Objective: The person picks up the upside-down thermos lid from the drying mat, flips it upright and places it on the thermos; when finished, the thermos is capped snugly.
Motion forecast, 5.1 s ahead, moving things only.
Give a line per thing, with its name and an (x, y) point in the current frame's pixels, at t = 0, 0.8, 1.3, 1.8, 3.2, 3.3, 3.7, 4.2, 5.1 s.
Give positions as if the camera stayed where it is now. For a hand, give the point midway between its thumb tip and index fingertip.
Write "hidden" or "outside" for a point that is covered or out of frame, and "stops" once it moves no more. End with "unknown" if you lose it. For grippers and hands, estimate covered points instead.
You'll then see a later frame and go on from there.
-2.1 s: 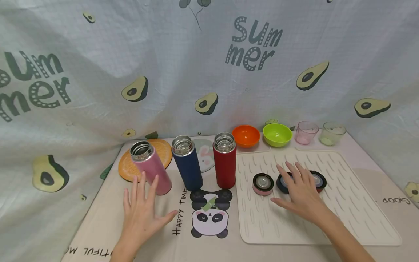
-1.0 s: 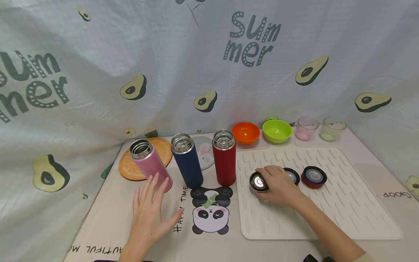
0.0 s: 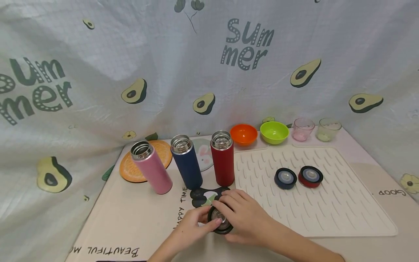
pink thermos lid: (221, 219) (211, 207) (217, 215) (212, 203) (137, 156) (135, 152) (136, 146) stops
left hand: (218, 213) (205, 209) (211, 218) (195, 201) (136, 156) (138, 159) stops
right hand: (215, 219) (214, 211) (210, 214) (205, 204) (134, 155) (131, 152) (132, 145) stops

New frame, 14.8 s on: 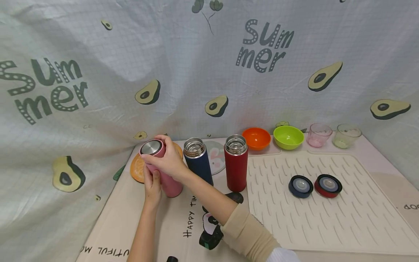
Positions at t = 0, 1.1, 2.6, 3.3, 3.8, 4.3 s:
right hand: (147, 146) (148, 147) (146, 148) (146, 148) (147, 148) (157, 150)

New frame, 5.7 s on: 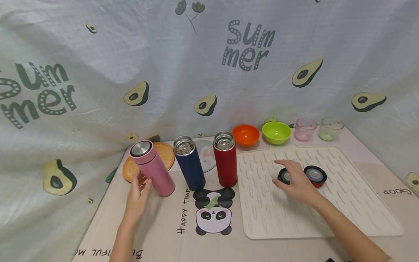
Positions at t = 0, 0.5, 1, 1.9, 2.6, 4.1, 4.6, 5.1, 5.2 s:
navy blue thermos lid: (288, 178) (288, 178) (278, 178) (221, 214) (217, 208) (219, 188) (199, 154) (180, 141) (180, 140)
left hand: (143, 174) (147, 190) (172, 197) (222, 207) (216, 203) (188, 172) (176, 153) stops
right hand: (271, 171) (283, 174) (272, 177) (213, 215) (214, 209) (214, 188) (195, 154) (177, 140) (176, 139)

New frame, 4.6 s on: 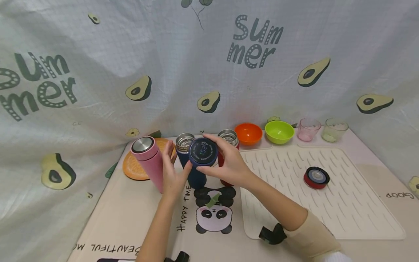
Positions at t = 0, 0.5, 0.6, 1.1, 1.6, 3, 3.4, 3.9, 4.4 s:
navy blue thermos lid: (203, 153) (183, 139) stops
right hand: (198, 153) (179, 138) (179, 136) (181, 138) (181, 134) stops

